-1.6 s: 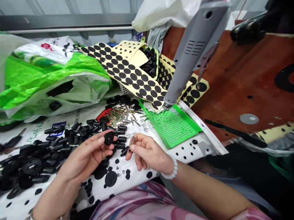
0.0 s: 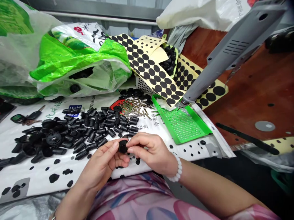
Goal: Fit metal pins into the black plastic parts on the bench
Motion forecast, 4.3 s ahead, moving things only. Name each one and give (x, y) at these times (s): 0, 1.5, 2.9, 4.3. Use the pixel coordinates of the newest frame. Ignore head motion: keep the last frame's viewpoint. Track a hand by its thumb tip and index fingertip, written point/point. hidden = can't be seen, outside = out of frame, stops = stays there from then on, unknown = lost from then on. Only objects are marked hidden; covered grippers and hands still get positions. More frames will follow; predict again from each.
left hand: (121, 144)/(127, 142) (124, 152)/(126, 141) (122, 151)/(130, 148) (123, 152)/(131, 149)
right hand: (129, 149)/(126, 150) (127, 149)/(126, 146) (123, 161)/(124, 143) (131, 151)/(126, 148)

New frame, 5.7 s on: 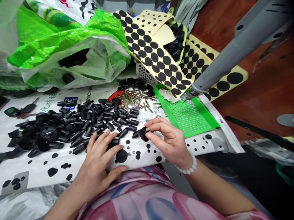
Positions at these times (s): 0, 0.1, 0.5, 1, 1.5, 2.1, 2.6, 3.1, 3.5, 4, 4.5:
black plastic disc: (144, 134) (145, 133) (146, 134) (129, 139) (122, 142) (124, 146) (128, 154) (129, 151) (129, 148) (128, 150) (126, 163)
flat metal pin: (147, 130) (148, 130) (148, 131) (133, 137) (126, 142) (128, 141) (133, 153) hidden hidden hidden hidden
black plastic cylinder: (113, 144) (113, 144) (113, 138) (116, 138) (113, 145) (115, 151) (119, 155) (121, 151) (120, 148) (120, 151) (114, 164)
left hand: (121, 162)/(121, 147) (119, 158)/(120, 144) (112, 140)/(114, 134) (118, 141)/(119, 133) (117, 146)/(121, 140) (117, 154)/(126, 149) (119, 157)/(128, 155) (123, 153)/(131, 149) (121, 151)/(129, 145) (122, 154)/(128, 151) (118, 165)/(129, 165)
right hand: (149, 134)/(148, 134) (149, 133)/(149, 134) (149, 135)/(149, 135) (134, 140)/(133, 138) (127, 145)/(124, 141) (127, 144)/(125, 143) (132, 157)/(127, 153) (135, 158)/(125, 144) (132, 158)/(124, 140) (130, 162)/(119, 141) (128, 170)/(116, 154)

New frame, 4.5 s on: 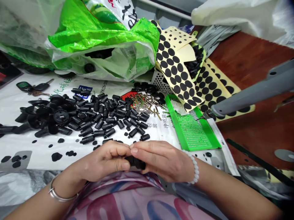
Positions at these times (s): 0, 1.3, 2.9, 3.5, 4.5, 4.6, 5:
black plastic disc: (140, 163) (142, 140) hidden hidden hidden hidden hidden
black plastic cylinder: (130, 161) (137, 142) hidden hidden hidden hidden hidden
black plastic disc: hidden hidden hidden (140, 131) (121, 129) (124, 129) (130, 132)
left hand: (132, 163)/(139, 165) (136, 145)/(139, 139) (91, 113)/(90, 101) (137, 139)/(140, 121) (123, 123)/(127, 120) (120, 121)/(130, 120) (127, 128)/(135, 124)
right hand: (143, 170)/(133, 152) (141, 141)/(145, 146) (158, 101)/(156, 102) (144, 124)/(137, 119) (165, 116)/(163, 120) (165, 115)/(163, 120) (161, 118)/(159, 119)

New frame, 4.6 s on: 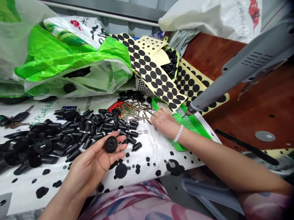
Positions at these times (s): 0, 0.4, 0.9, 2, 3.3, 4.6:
black plastic disc: (111, 144) (117, 147) (122, 151) (127, 155) (125, 152) (129, 154)
flat metal pin: hidden (143, 123) (129, 148) hidden (127, 151) (130, 152)
left hand: (105, 138)/(117, 134) (113, 144)/(122, 137) (119, 152)/(127, 143) (128, 159)/(128, 144) (123, 156)/(130, 156) (121, 155)/(130, 151)
right hand: (154, 119)/(153, 124) (145, 126)/(144, 127) (137, 147)/(134, 149) (131, 153)/(133, 158) (123, 169)/(120, 143) (130, 166)/(126, 143)

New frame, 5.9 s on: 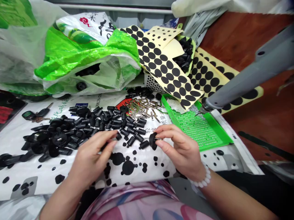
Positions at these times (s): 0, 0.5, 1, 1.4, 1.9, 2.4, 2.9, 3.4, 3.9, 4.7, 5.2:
black plastic disc: (153, 141) (159, 144) (168, 145) (156, 152) (148, 160) (144, 154) (148, 156) (148, 156) (148, 152) (16, 143) hidden
flat metal pin: (156, 139) (153, 141) (162, 143) (149, 148) (154, 161) (154, 159) (154, 157) (155, 158) hidden hidden hidden
black plastic cylinder: (144, 145) (144, 145) (136, 145) (128, 144) (135, 152) (137, 152) (141, 154) (140, 156) (139, 154) hidden hidden
left hand: (114, 144)/(117, 134) (135, 156)/(133, 145) (144, 147)/(148, 147) (124, 141)/(129, 132) (133, 150)/(135, 144) (136, 151)/(138, 149) (140, 154)/(140, 150) (141, 156)/(140, 152) (139, 157)/(139, 153) (20, 145)/(6, 140) unknown
right hand: (159, 141)/(158, 141) (164, 144)/(163, 143) (174, 147)/(173, 144) (162, 153)/(161, 149) (154, 164)/(152, 160) (148, 171)/(143, 147) (146, 172)/(143, 145) (146, 168)/(145, 150) (146, 155)/(145, 155) (147, 97)/(150, 95) (152, 96)/(151, 94)

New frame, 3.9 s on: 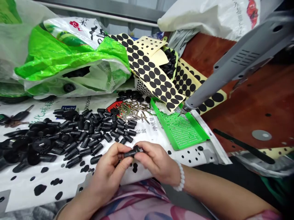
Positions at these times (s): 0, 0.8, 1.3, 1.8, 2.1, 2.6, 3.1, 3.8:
black plastic disc: (138, 151) outside hidden hidden hidden hidden hidden hidden
black plastic disc: hidden hidden hidden (129, 133) (124, 143) (120, 146) (114, 149) (121, 149)
flat metal pin: hidden hidden hidden hidden hidden hidden (144, 115) (134, 137)
left hand: (129, 156)/(130, 153) outside unknown
right hand: (136, 153)/(135, 155) (137, 100)/(140, 98) (141, 99)/(141, 97) (130, 133)/(129, 128) (126, 144)/(122, 136) (147, 117)/(144, 120) (146, 116)/(142, 116) (139, 130)/(137, 129)

